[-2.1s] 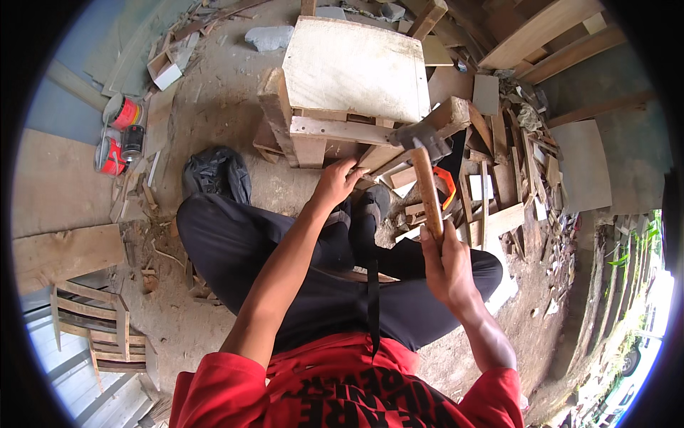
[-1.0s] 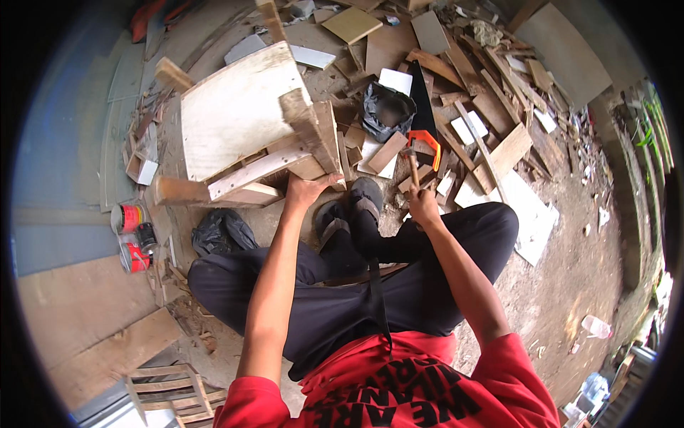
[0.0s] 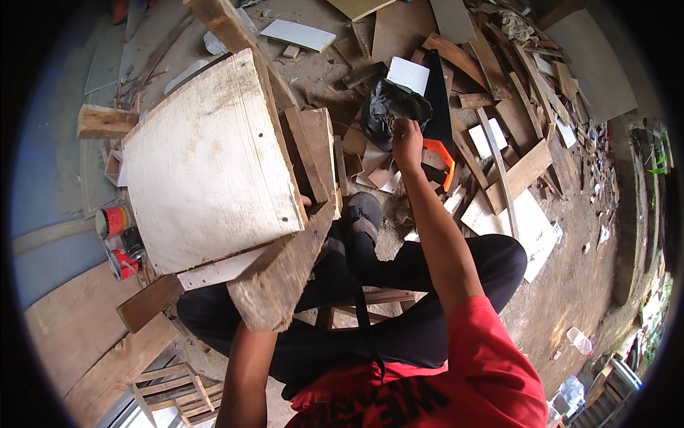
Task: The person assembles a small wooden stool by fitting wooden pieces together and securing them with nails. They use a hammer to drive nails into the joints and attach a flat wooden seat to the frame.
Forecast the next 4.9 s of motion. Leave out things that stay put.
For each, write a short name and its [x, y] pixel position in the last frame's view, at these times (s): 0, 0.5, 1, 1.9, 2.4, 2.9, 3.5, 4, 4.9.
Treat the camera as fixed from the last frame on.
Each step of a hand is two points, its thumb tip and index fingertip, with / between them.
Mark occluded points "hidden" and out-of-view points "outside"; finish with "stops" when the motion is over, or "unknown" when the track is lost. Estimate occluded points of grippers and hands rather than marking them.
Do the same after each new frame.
wooden stool with white panel: [227, 177] [223, 178] [232, 155] [201, 232] [203, 227] [207, 225] [211, 215] [199, 215] [200, 212]
claw hammer with wooden handle: hidden hidden [406, 214] [406, 214] [406, 214] [407, 180] [416, 169] [399, 173] [399, 172]
small metal nails: hidden hidden hidden [273, 236] [290, 236] [287, 238] [302, 239] [291, 241] hidden
left hand: [332, 230]/[307, 205] [331, 229]/[306, 204] [329, 213]/[307, 182] [288, 244]/[279, 230] [282, 236]/[272, 223] [278, 234]/[272, 223] [291, 232]/[286, 222] [282, 237]/[277, 229] [274, 238]/[270, 230]
right hand: [398, 128]/[400, 119] [387, 119]/[390, 112] [379, 129]/[384, 120] [299, 245]/[282, 249] [418, 175]/[425, 158] [413, 190]/[419, 188] [406, 199]/[424, 188] [388, 198]/[407, 191] [389, 200]/[401, 195]

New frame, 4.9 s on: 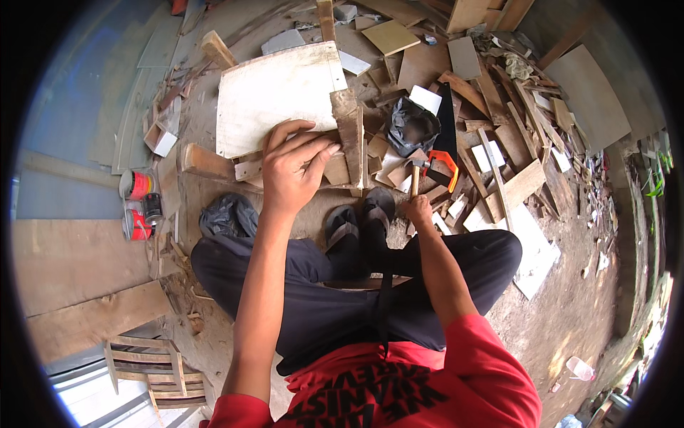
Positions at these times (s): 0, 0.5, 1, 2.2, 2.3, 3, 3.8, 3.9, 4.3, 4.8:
claw hammer with wooden handle: [416, 180] [434, 139] [398, 209] [385, 185] [382, 183] [381, 182] [375, 185] [379, 181] [387, 191] [375, 187]
left hand: [331, 148]/[331, 142] [344, 147]/[341, 143] [342, 152]/[339, 145] stops
right hand: [404, 204]/[415, 202] [438, 177]/[419, 172] [414, 301]/[400, 279] [403, 270]/[391, 265] [402, 268]/[391, 264] [397, 269]/[384, 260] [393, 265]/[380, 258] [393, 269]/[380, 258] [390, 277]/[380, 260] [390, 271]/[378, 260]

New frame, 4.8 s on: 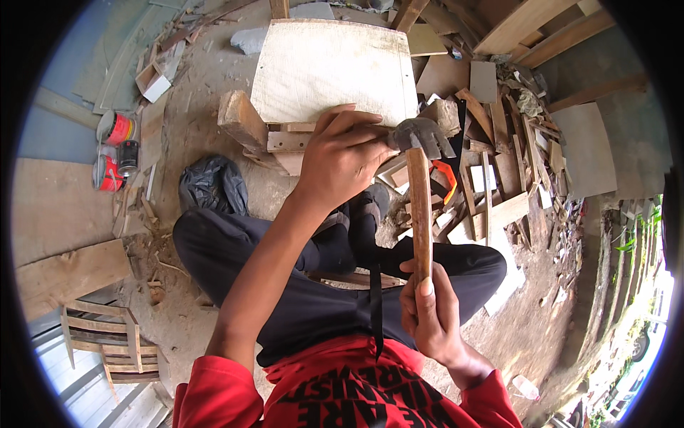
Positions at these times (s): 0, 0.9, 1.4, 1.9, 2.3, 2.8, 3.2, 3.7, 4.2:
wooden stool with white panel: [336, 92] [334, 94] [350, 97] [338, 104] [315, 105] [306, 104] stops
claw hammer with wooden handle: [420, 196] [439, 198] [439, 198] [424, 155] [424, 104] [463, 154] [471, 144] [454, 142] [451, 139]
left hand: [387, 150]/[391, 143] [390, 148]/[389, 142] [207, 113]/[206, 88] [256, 105]/[261, 126] [338, 159]/[319, 152] [381, 83]/[378, 78] [401, 112]/[399, 101] [399, 110]/[398, 102] [397, 117]/[396, 107]
right hand: [430, 283]/[406, 267] [428, 289]/[413, 270] [396, 233]/[401, 223] [385, 184]/[398, 165] [407, 143]/[401, 139] [470, 212]/[479, 199] [481, 205]/[489, 190] [473, 205]/[486, 163] [470, 212]/[479, 165]

